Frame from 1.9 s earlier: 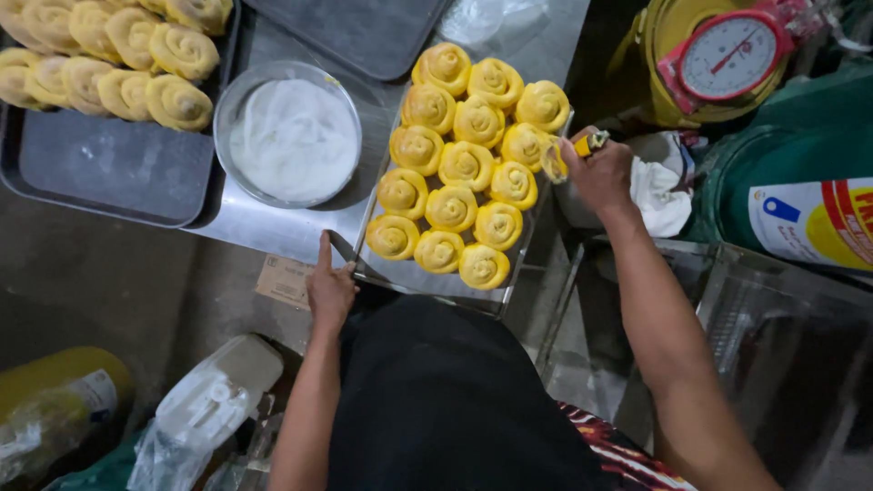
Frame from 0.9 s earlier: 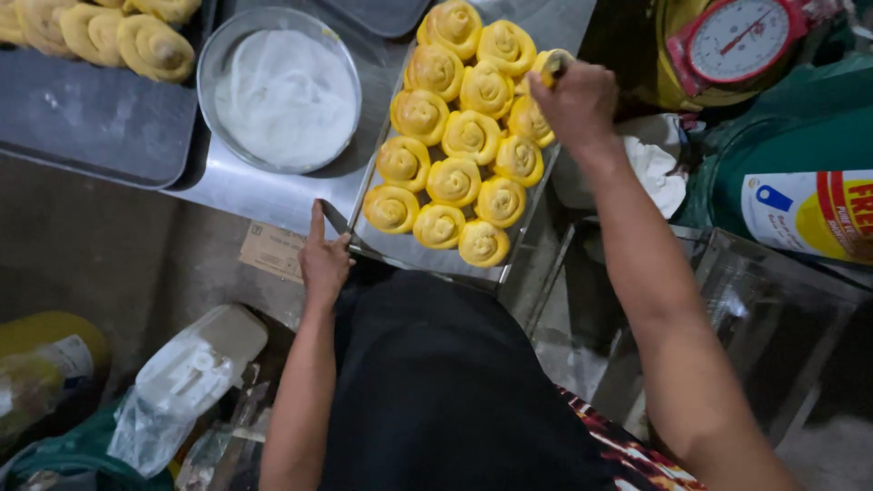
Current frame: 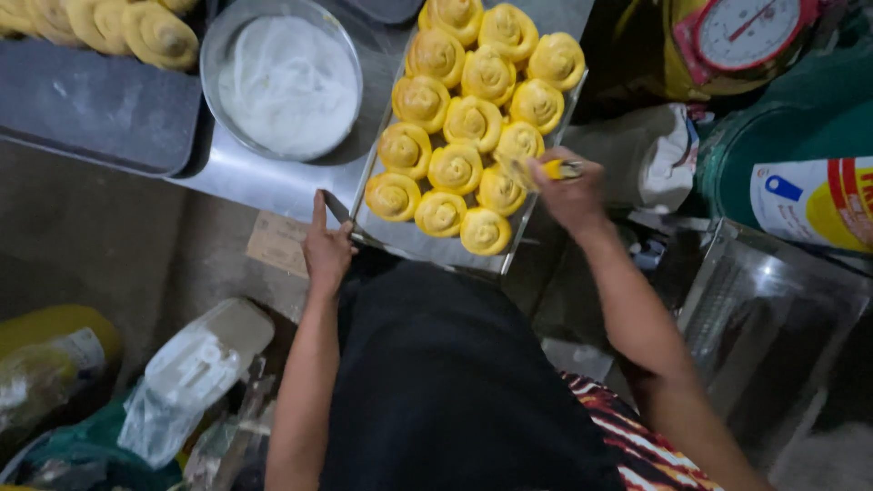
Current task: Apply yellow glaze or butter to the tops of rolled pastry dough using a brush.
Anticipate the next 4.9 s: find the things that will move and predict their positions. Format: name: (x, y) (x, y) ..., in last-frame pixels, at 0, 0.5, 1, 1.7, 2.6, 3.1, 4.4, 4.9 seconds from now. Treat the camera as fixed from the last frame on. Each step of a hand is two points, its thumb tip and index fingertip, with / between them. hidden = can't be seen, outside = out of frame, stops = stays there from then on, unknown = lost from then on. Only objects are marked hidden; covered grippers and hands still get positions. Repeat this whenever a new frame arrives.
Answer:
yellow-handled pastry brush: (542, 170) (556, 180) (543, 147) (545, 168) (542, 205) (532, 223) (456, 245) (496, 266)
right hand: (528, 166)/(538, 169) (548, 166)/(553, 170) (525, 140)/(538, 147) (528, 161)/(538, 169) (530, 201)/(541, 202) (528, 211)/(533, 218) (441, 233)/(446, 238) (490, 256)/(489, 257)

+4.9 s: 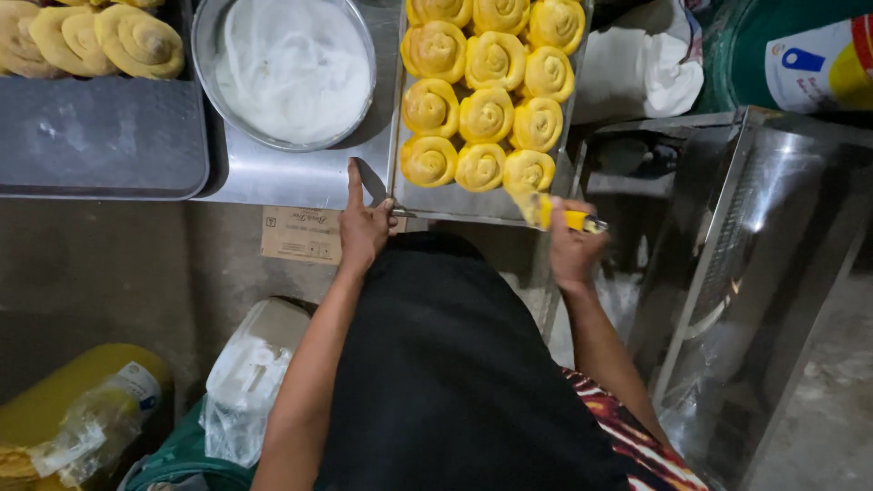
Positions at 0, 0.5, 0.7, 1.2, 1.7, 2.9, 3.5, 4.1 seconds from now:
yellow-handled pastry brush: (558, 214) (560, 213) (580, 171) (590, 163) (587, 195) (498, 137) (489, 156) (470, 191)
right hand: (550, 204)/(548, 206) (557, 197)/(560, 205) (571, 158)/(577, 178) (584, 148)/(594, 155) (575, 178)/(581, 193) (498, 141)/(502, 142) (464, 164)/(477, 157) (468, 197)/(467, 194)

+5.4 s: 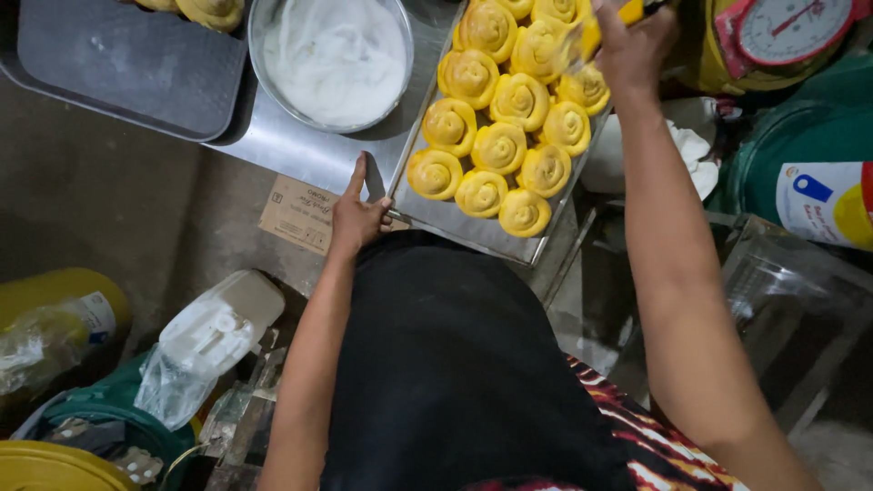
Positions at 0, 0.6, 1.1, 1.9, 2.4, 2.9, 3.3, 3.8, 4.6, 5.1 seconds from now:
yellow-handled pastry brush: (600, 27) (602, 2) outside outside outside (462, 6) (434, 58) (427, 112) (462, 189) (455, 231)
left hand: (389, 202)/(361, 154) (391, 199)/(362, 152) (393, 203)/(363, 155) (393, 198)/(361, 155) (396, 201)/(361, 157) (399, 202)/(366, 155) (397, 198)/(363, 153) (397, 190)/(361, 144) (412, 185)/(370, 136) (409, 190)/(369, 140)
right hand: (593, 5)/(615, 15) outside outside outside unknown

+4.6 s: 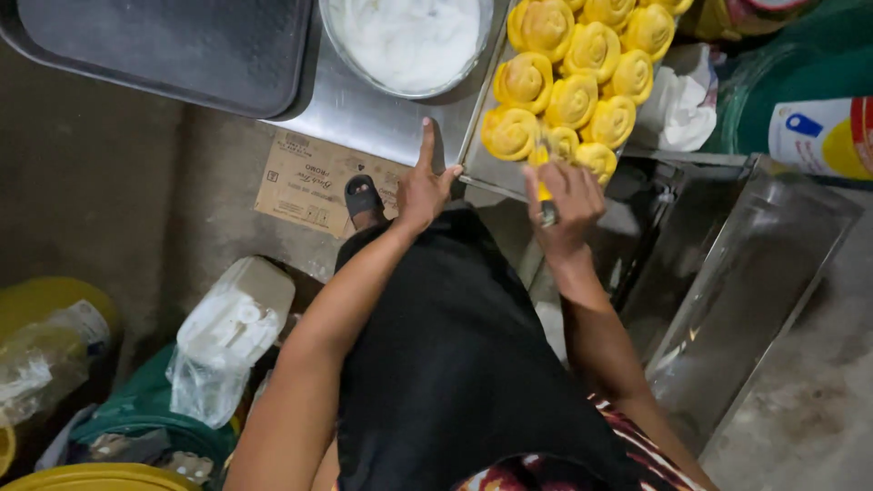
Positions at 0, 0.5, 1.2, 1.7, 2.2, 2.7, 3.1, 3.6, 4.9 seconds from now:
yellow-handled pastry brush: (542, 175) (518, 216) (619, 234) (667, 178) (747, 10) outside outside (399, 156) outside
left hand: (460, 171)/(423, 120) (457, 177)/(422, 125) (460, 179)/(428, 126) (467, 175)/(430, 123) (467, 184)/(431, 134) (477, 183)/(445, 133) (475, 175)/(438, 136) (348, 259)/(326, 246) (161, 417)/(162, 414)
right hand: (524, 170)/(538, 168) (505, 226)/(513, 210) (640, 230)/(629, 230) (684, 158)/(672, 166) outside/(752, 2) outside outside (381, 133)/(393, 137) outside

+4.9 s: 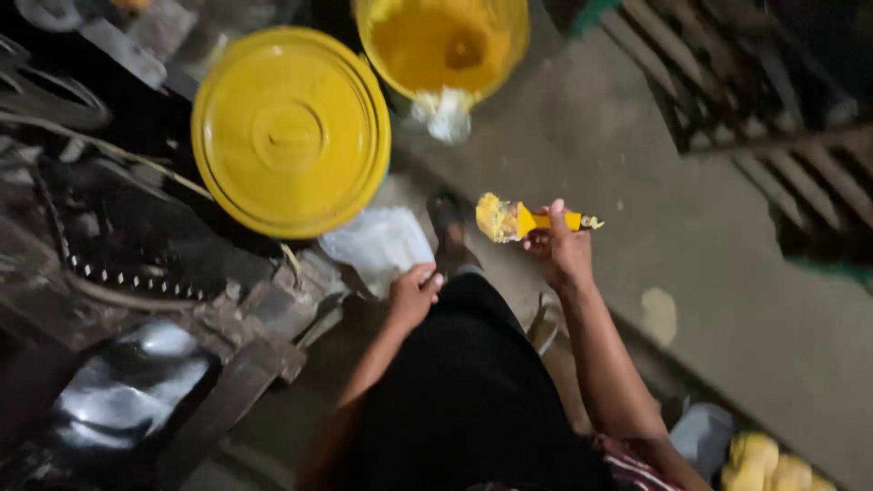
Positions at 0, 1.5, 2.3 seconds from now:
left hand: (440, 279)/(435, 266) (429, 274)/(424, 264) (552, 405)/(559, 397)
right hand: (559, 201)/(540, 211) (533, 247)/(538, 231) outside/(590, 489)

